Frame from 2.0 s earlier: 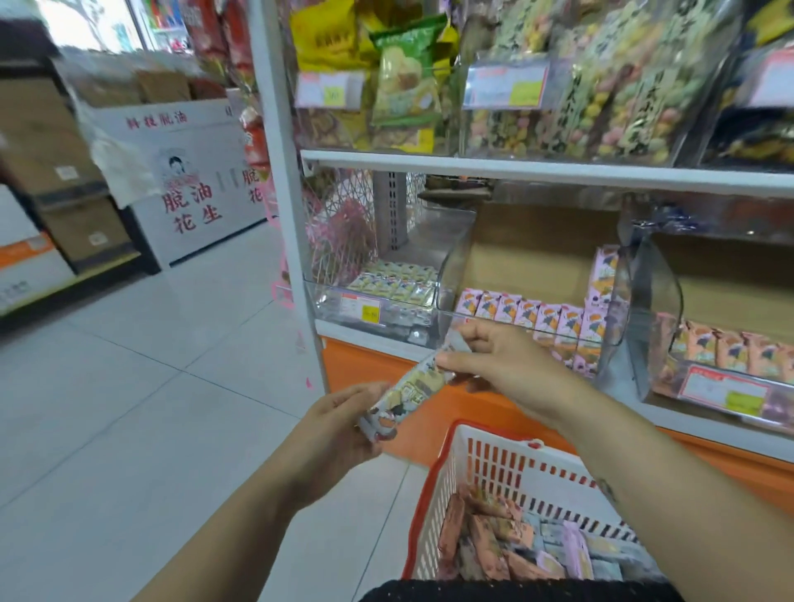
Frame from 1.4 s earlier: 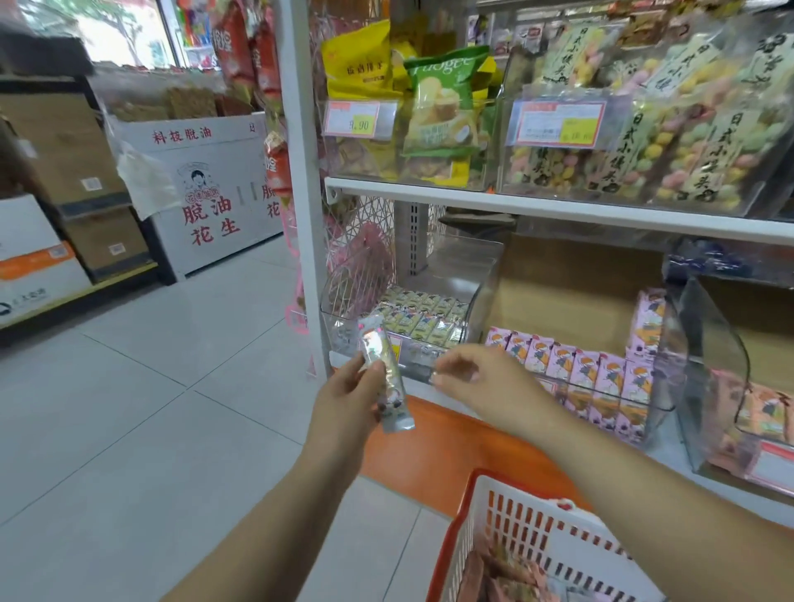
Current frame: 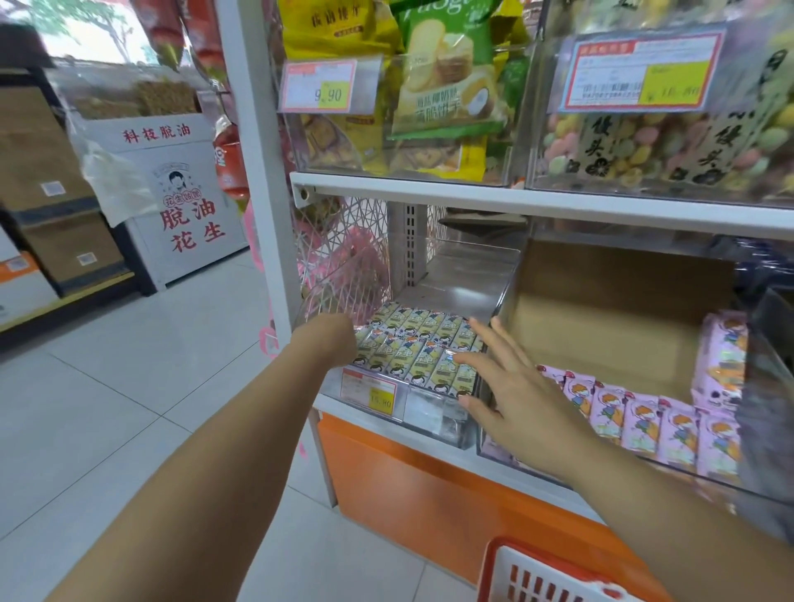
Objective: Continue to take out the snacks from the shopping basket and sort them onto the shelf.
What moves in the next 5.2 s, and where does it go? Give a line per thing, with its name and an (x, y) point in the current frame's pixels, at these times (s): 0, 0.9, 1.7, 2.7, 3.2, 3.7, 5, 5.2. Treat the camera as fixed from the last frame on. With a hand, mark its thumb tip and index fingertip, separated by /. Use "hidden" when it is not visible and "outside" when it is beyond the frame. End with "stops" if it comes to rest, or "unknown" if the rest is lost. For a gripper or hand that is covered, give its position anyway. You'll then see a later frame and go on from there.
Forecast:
pale green and silver snack bar: hidden hidden hidden outside (374, 476) (339, 287) (355, 321) (354, 319)
left hand: (342, 336)/(340, 344) outside/(479, 585) outside/(478, 584) outside/(485, 593) (386, 509)/(375, 461) (335, 306)/(326, 281) (327, 324)/(329, 317) (326, 329)/(332, 328)
right hand: (457, 389)/(447, 344) outside outside outside (373, 467)/(392, 445) (446, 349)/(441, 335) (357, 349)/(358, 363) (337, 354)/(335, 359)

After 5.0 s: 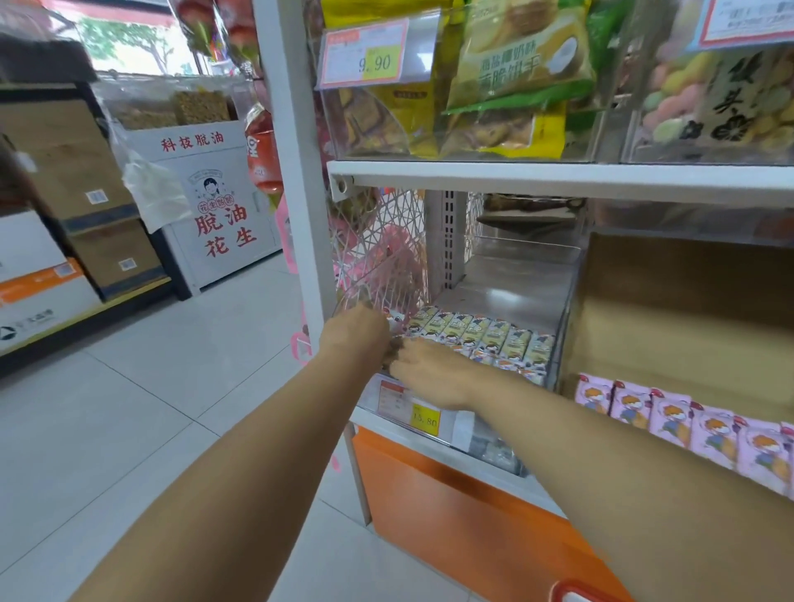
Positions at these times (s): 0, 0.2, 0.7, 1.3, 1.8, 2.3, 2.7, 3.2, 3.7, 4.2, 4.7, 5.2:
lilac snack bar: hidden hidden hidden hidden outside outside outside outside outside outside (792, 353) outside
left hand: (364, 330)/(366, 322) (363, 336)/(369, 334) (357, 348)/(357, 348) (502, 592)/(523, 558) outside outside outside outside outside outside outside outside
right hand: (400, 359)/(398, 374) (377, 364)/(373, 369) (374, 362)/(380, 382) outside outside outside outside unknown

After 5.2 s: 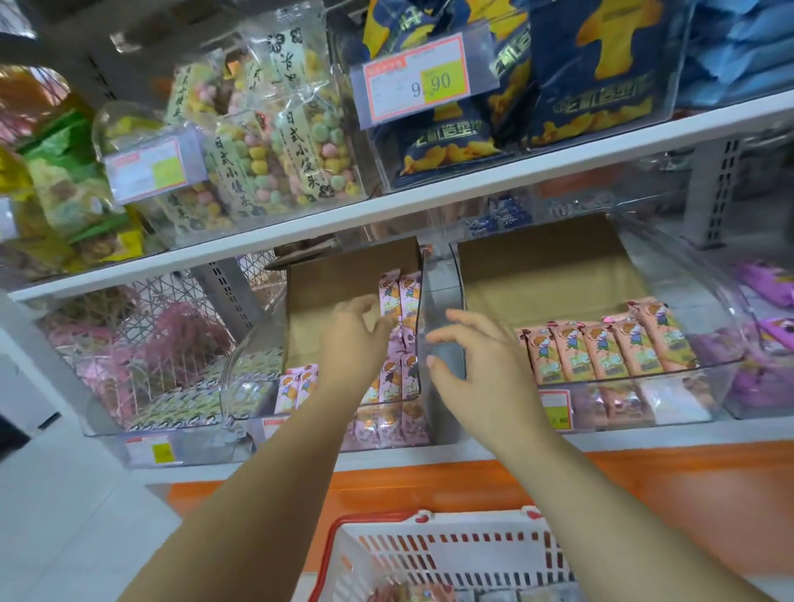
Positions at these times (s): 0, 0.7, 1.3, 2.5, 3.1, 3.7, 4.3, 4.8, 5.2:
lilac snack bar: outside outside outside (307, 398) (357, 308) (371, 317) stops
left hand: (384, 315)/(380, 304) (372, 562)/(382, 537) (361, 588)/(365, 558) (303, 391)/(327, 390) (362, 310)/(344, 309) (364, 322)/(353, 313) (351, 362)/(374, 342) outside/(333, 583) outside/(336, 599)
right hand: (430, 351)/(422, 331) outside outside/(481, 582) (310, 438)/(311, 409) (416, 396)/(414, 343) (418, 389)/(408, 349) (407, 424)/(391, 401) outside outside

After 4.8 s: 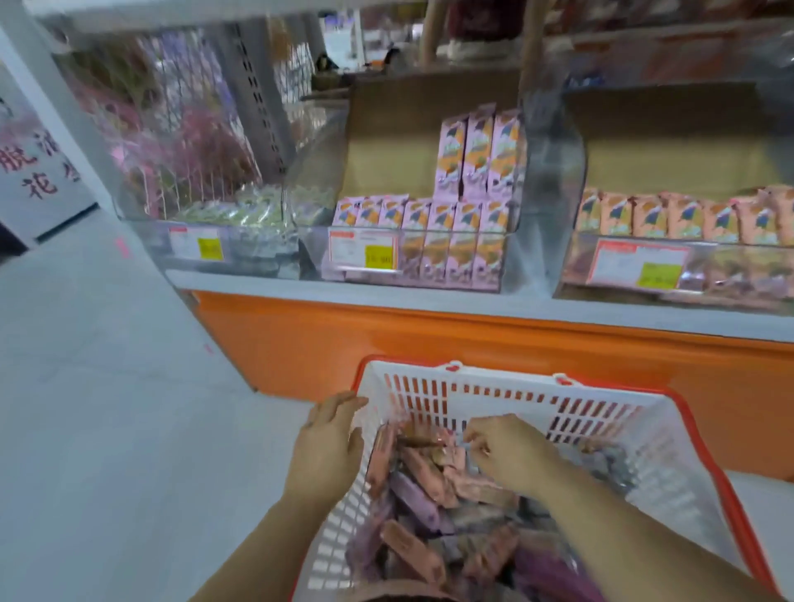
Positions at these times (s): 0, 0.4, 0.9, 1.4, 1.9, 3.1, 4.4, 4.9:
lilac snack bar: (416, 500) (410, 496) (409, 494) (414, 363) (415, 240) (432, 141) (429, 156) (429, 156)
left hand: (352, 429)/(366, 401) (347, 442)/(366, 414) (348, 441)/(366, 418) (370, 373)/(376, 371) (433, 246)/(413, 240) (445, 150)/(426, 123) (356, 358)/(372, 339) (341, 436)/(352, 406)
right hand: (473, 447)/(458, 440) (421, 505)/(432, 507) (411, 499)/(419, 488) (422, 340)/(429, 340) (446, 288)/(450, 280) (503, 218)/(508, 173) (475, 401)/(464, 398) (382, 517)/(377, 500)

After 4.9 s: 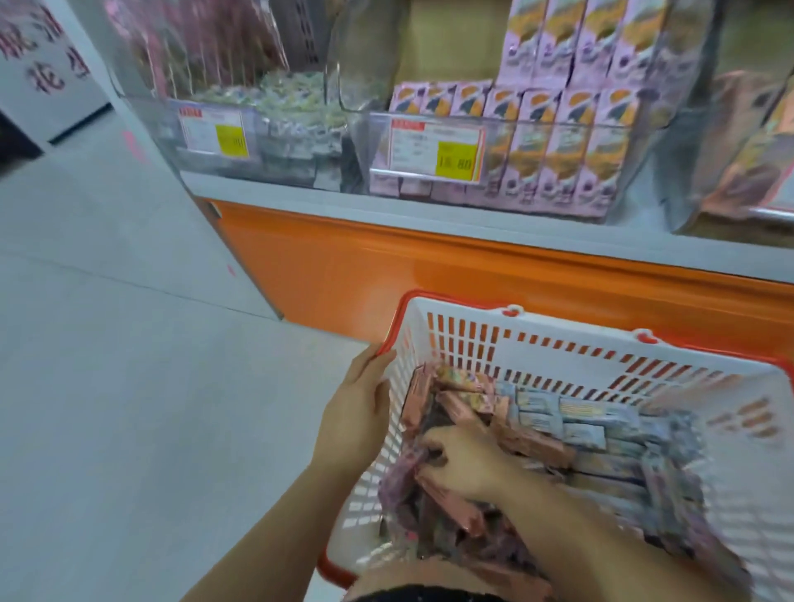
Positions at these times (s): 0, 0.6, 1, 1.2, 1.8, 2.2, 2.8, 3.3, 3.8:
lilac snack bar: (402, 478) (415, 477) (445, 377) (475, 278) (563, 43) outside (493, 11) (489, 18) (489, 18)
peach snack bar: (452, 503) (452, 503) (452, 503) (452, 503) (452, 503) (452, 503) (452, 503) (452, 503) (452, 452)
left hand: (381, 377)/(393, 346) (380, 375)/(394, 345) (395, 361)/(403, 335) (432, 272)/(459, 271) (592, 23)/(520, 43) outside (514, 19)/(481, 14) (400, 290)/(413, 261) (384, 377)/(394, 343)
right hand: (419, 462)/(413, 443) (431, 463)/(405, 439) (489, 394)/(446, 358) (505, 277)/(468, 247) (658, 109)/outside (646, 131)/(661, 35) (631, 136)/(636, 65) (547, 298)/(523, 291) (477, 455)/(464, 436)

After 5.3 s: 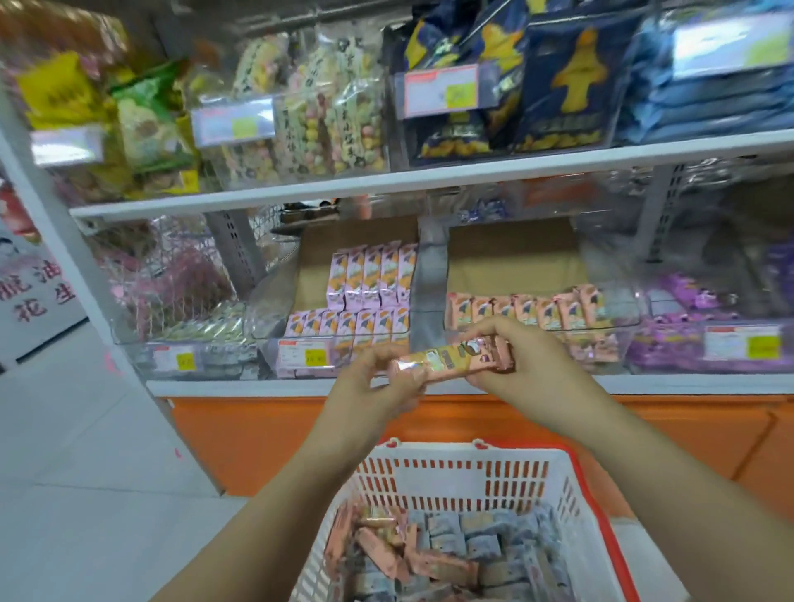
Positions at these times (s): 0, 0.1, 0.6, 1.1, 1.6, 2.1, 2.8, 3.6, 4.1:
peach snack bar: (452, 359) (471, 340) (548, 270) (570, 250) (584, 268) (577, 265) stops
peach snack bar: (382, 554) (382, 554) (382, 554) (382, 554) (382, 554) (382, 554) (382, 554) (384, 497) (421, 352)
left hand: (420, 365)/(412, 350) (427, 340)/(404, 325) (541, 270)/(509, 252) (566, 247)/(546, 237) (581, 266)/(569, 258) (548, 280)/(559, 262) (307, 515)/(320, 487) (317, 511)/(333, 487) (409, 354)/(422, 357)
right hand: (461, 374)/(459, 347) (471, 359)/(485, 333) (539, 304)/(556, 281) (602, 304)/(605, 294) (585, 315)/(598, 292) (562, 318)/(553, 308) (416, 522)/(410, 518) (402, 493)/(388, 504) (438, 395)/(416, 377)

